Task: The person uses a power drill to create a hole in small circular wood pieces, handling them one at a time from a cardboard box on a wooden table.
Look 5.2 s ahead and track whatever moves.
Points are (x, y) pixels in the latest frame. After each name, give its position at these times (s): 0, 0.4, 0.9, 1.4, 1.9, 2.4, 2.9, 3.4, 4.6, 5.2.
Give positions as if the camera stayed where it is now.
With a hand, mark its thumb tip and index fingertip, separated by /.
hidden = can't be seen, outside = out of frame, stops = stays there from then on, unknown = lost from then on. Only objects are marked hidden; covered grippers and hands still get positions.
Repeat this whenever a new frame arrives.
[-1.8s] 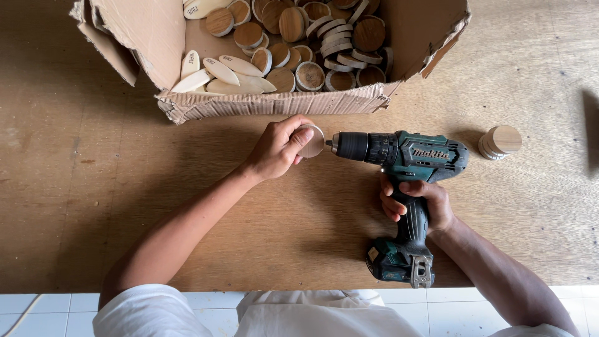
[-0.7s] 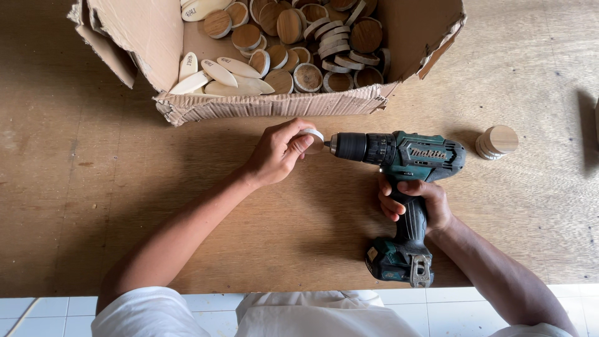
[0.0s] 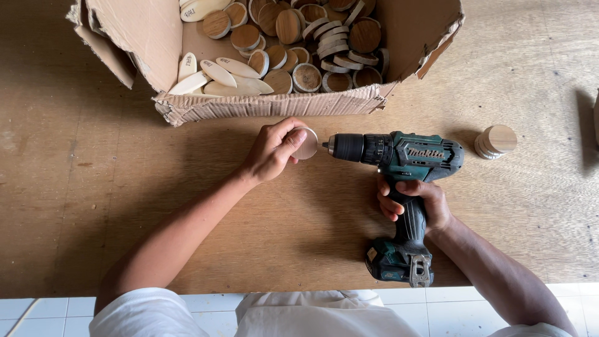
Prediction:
round wooden disc with white rim: (303, 142) (307, 138) (310, 137) (306, 136) (305, 143) (307, 136) (302, 136) (313, 139) (548, 127) (514, 142)
left hand: (303, 133)/(311, 136) (308, 135)/(314, 129) (311, 136)/(317, 129) (309, 134)/(314, 129) (308, 132)/(314, 129) (308, 135)/(313, 129) (296, 129)/(307, 123) (312, 144)/(319, 127) (528, 114)/(544, 112) (512, 135)/(500, 138)
right hand: (403, 185)/(383, 188) (403, 184)/(385, 186) (405, 183)/(385, 185) (405, 184)/(385, 184) (402, 187)/(384, 186) (405, 183)/(384, 186) (409, 188)/(382, 178) (406, 187)/(380, 178) (398, 190)/(380, 181) (401, 185)/(387, 176)

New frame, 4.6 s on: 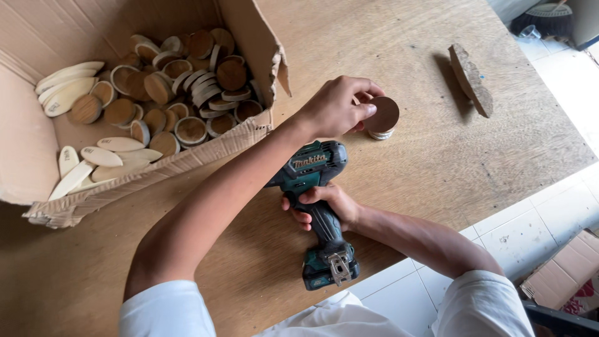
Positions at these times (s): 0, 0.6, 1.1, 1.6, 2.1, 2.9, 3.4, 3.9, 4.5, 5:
teal and black Makita cordless drill: (314, 198) (317, 199) (316, 209) (317, 213) (318, 215) (306, 196) stops
round wooden disc with white rim: hidden hidden hidden hidden hidden hidden hidden (163, 66) (187, 179) (193, 195)
left hand: (370, 105)/(381, 99) (388, 115)/(383, 119) (379, 133)/(391, 111) (381, 134)/(390, 113) (379, 136)/(390, 117) (312, 104)/(319, 67) (144, 98)/(130, 71) (167, 68)/(163, 74) (188, 187)/(188, 165) (199, 196)/(199, 187)

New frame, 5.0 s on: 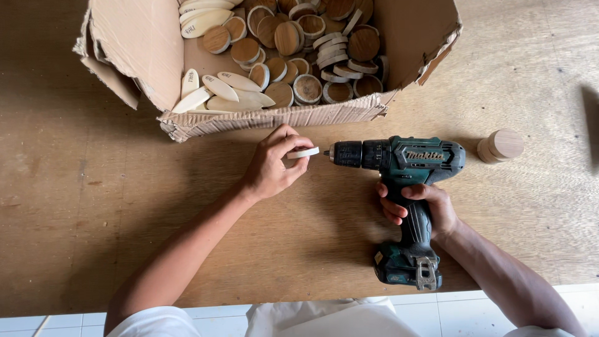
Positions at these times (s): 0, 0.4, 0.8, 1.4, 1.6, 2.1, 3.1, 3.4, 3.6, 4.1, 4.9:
right hand: (409, 196)/(382, 184) (408, 196)/(382, 181) (409, 197)/(380, 181) (410, 197)/(382, 183) (410, 197)/(383, 184) (409, 197)/(382, 185) (409, 197)/(384, 186) (410, 195)/(386, 189) (409, 196)/(387, 190) stops

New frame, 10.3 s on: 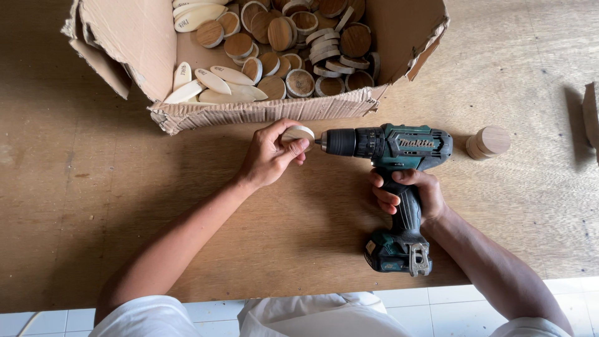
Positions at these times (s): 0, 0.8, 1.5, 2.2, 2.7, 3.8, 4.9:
right hand: (398, 177)/(378, 174) (398, 183)/(380, 182) (401, 178)/(381, 183) (414, 165)/(386, 167) (410, 187)/(383, 181) stops

